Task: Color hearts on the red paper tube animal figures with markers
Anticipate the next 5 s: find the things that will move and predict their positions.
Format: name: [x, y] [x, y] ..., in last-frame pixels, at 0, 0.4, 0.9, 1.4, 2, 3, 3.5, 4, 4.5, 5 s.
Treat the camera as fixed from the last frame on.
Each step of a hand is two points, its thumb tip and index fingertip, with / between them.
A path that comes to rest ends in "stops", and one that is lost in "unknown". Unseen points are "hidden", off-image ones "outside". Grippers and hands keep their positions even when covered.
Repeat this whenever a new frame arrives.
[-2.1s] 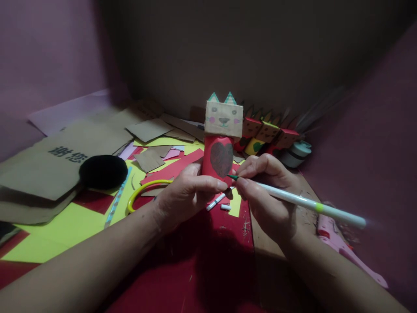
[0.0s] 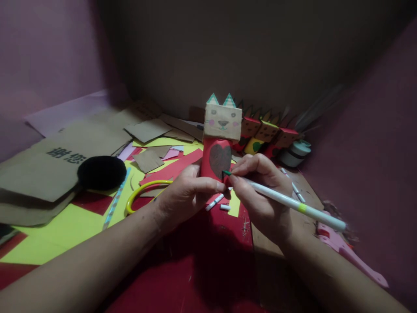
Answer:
red paper tube animal figure with cardboard head: [219, 147] [219, 146] [220, 142] [219, 142] [210, 148] [280, 171] stops
white marker with green tip: [285, 200] [286, 198] [300, 187] [306, 181] [412, 150] [416, 239] outside [325, 243] [302, 226] [299, 223]
small white cap of green marker: [224, 207] [224, 207] [224, 207] [224, 207] [224, 207] [224, 207] [224, 207] [241, 209] [256, 211] [289, 230]
left hand: [233, 187]/[236, 174] [231, 184]/[234, 172] [221, 180]/[232, 173] [219, 180]/[229, 166] [219, 187]/[222, 179] [278, 206]/[275, 187] [257, 190]/[257, 173] [230, 196]/[225, 191] [238, 203]/[229, 206] [257, 217]/[248, 217]
right hand: [233, 178]/[242, 181] [234, 177]/[241, 180] [248, 159]/[255, 158] [258, 152]/[258, 155] [352, 97]/[345, 106] [379, 192]/[361, 190] [370, 212]/[350, 210] [288, 223]/[293, 223] [274, 213]/[268, 219] [275, 214]/[275, 217]

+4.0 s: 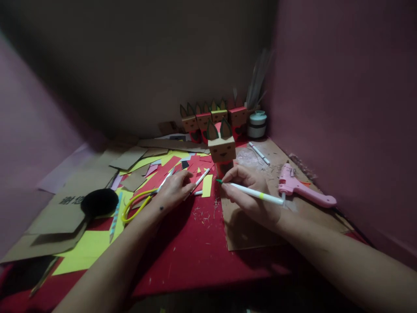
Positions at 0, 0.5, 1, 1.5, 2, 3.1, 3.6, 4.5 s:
white marker with green tip: [251, 191] [243, 187] [242, 185] [243, 183] [238, 184] [234, 187] [237, 192] [237, 194]
small white cap of green marker: [197, 192] [197, 189] [205, 193] [203, 188] hidden [207, 195] [209, 200] hidden
left hand: [197, 185]/[195, 182] [201, 188]/[197, 193] [210, 192]/[207, 195] [207, 189]/[209, 186] [202, 182]/[199, 188] [212, 194]/[213, 207] [213, 200]/[214, 213] [213, 208]/[217, 216]
right hand: [223, 188]/[225, 186] [216, 185]/[216, 191] [219, 185]/[223, 187] [221, 183]/[225, 185] [219, 184]/[223, 185] [215, 176]/[215, 200] [217, 182]/[223, 202] [208, 197]/[213, 202]

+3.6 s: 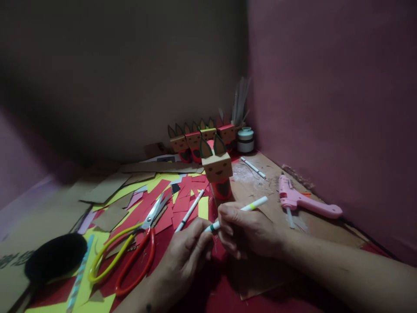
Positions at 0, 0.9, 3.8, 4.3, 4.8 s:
white marker with green tip: [238, 213] [238, 216] [196, 220] stops
left hand: [215, 230]/[216, 247] [215, 240]/[221, 251] unknown
right hand: [217, 206]/[227, 231] [208, 228]/[215, 233] unknown

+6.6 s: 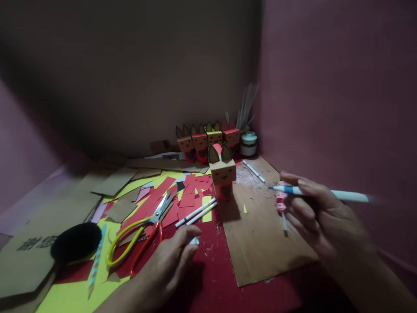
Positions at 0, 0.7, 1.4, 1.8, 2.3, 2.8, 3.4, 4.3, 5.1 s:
red paper tube animal figure with cardboard head: [223, 172] [223, 172] [225, 172] [222, 160] [232, 175] [233, 186] [238, 187] [241, 185] [234, 184]
white marker with blue tip: [319, 193] [268, 208] [258, 194] [268, 168] [265, 162] [255, 164] [301, 167] [312, 172] [284, 157]
white cap of blue marker: [195, 241] [194, 222] stops
left hand: [199, 243]/[207, 236] [212, 165]/[211, 150] [218, 161]/[222, 158] [217, 171]/[213, 162] [241, 202]/[230, 181] [249, 210]/[235, 191] [224, 215]/[222, 185] [233, 214]/[239, 187] [232, 221]/[247, 203]
right hand: [284, 189]/[272, 187] [245, 203]/[246, 192] [235, 194]/[244, 175] [244, 170]/[260, 151] [252, 170]/[258, 154] [244, 173]/[246, 158] [279, 154]/[276, 150] [271, 165]/[265, 159] [253, 152]/[259, 164]

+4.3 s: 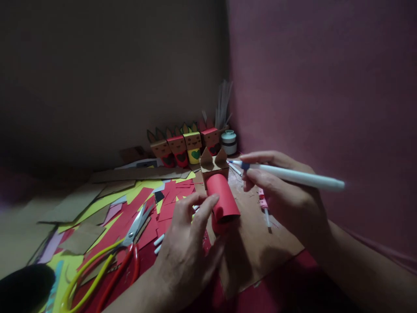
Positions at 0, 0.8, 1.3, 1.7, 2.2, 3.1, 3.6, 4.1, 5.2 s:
red paper tube animal figure with cardboard head: [220, 193] [214, 191] [213, 193] [213, 190] [218, 191] hidden hidden [229, 180] [212, 182]
white marker with blue tip: [287, 175] [260, 159] [261, 169] [267, 161] [240, 163] hidden hidden [239, 168] [242, 157]
left hand: [215, 226]/[217, 197] [215, 233]/[229, 211] [206, 230]/[222, 213] [205, 225]/[223, 206] [217, 227]/[214, 208] [218, 227]/[222, 212] unknown
right hand: [247, 170]/[240, 164] [228, 156]/[236, 168] [231, 167]/[235, 171] [244, 146]/[239, 146] [230, 176]/[225, 161] unknown

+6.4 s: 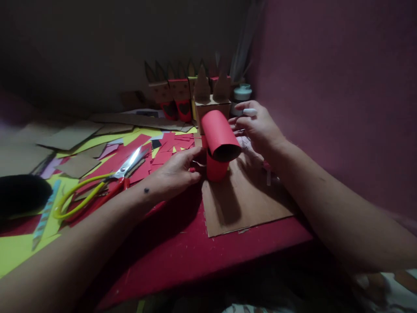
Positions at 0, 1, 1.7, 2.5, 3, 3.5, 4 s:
red paper tube animal figure with cardboard head: [217, 135] [219, 135] [206, 130] [205, 131] [212, 132] [221, 129] [220, 125]
white marker with blue tip: [248, 112] [259, 107] [235, 139] [232, 137] [251, 128] [290, 101] [275, 104]
left hand: [211, 177]/[219, 164] [211, 178]/[218, 161] [223, 175]/[216, 169] [226, 173]/[218, 172] [219, 177]/[216, 167] [220, 161]/[206, 131] [210, 144]/[212, 123]
right hand: [236, 126]/[236, 109] [243, 114]/[247, 97] [208, 128]/[196, 123] [203, 130]/[204, 120] [223, 124]/[217, 107] [264, 80]/[268, 65] [262, 77]/[263, 64]

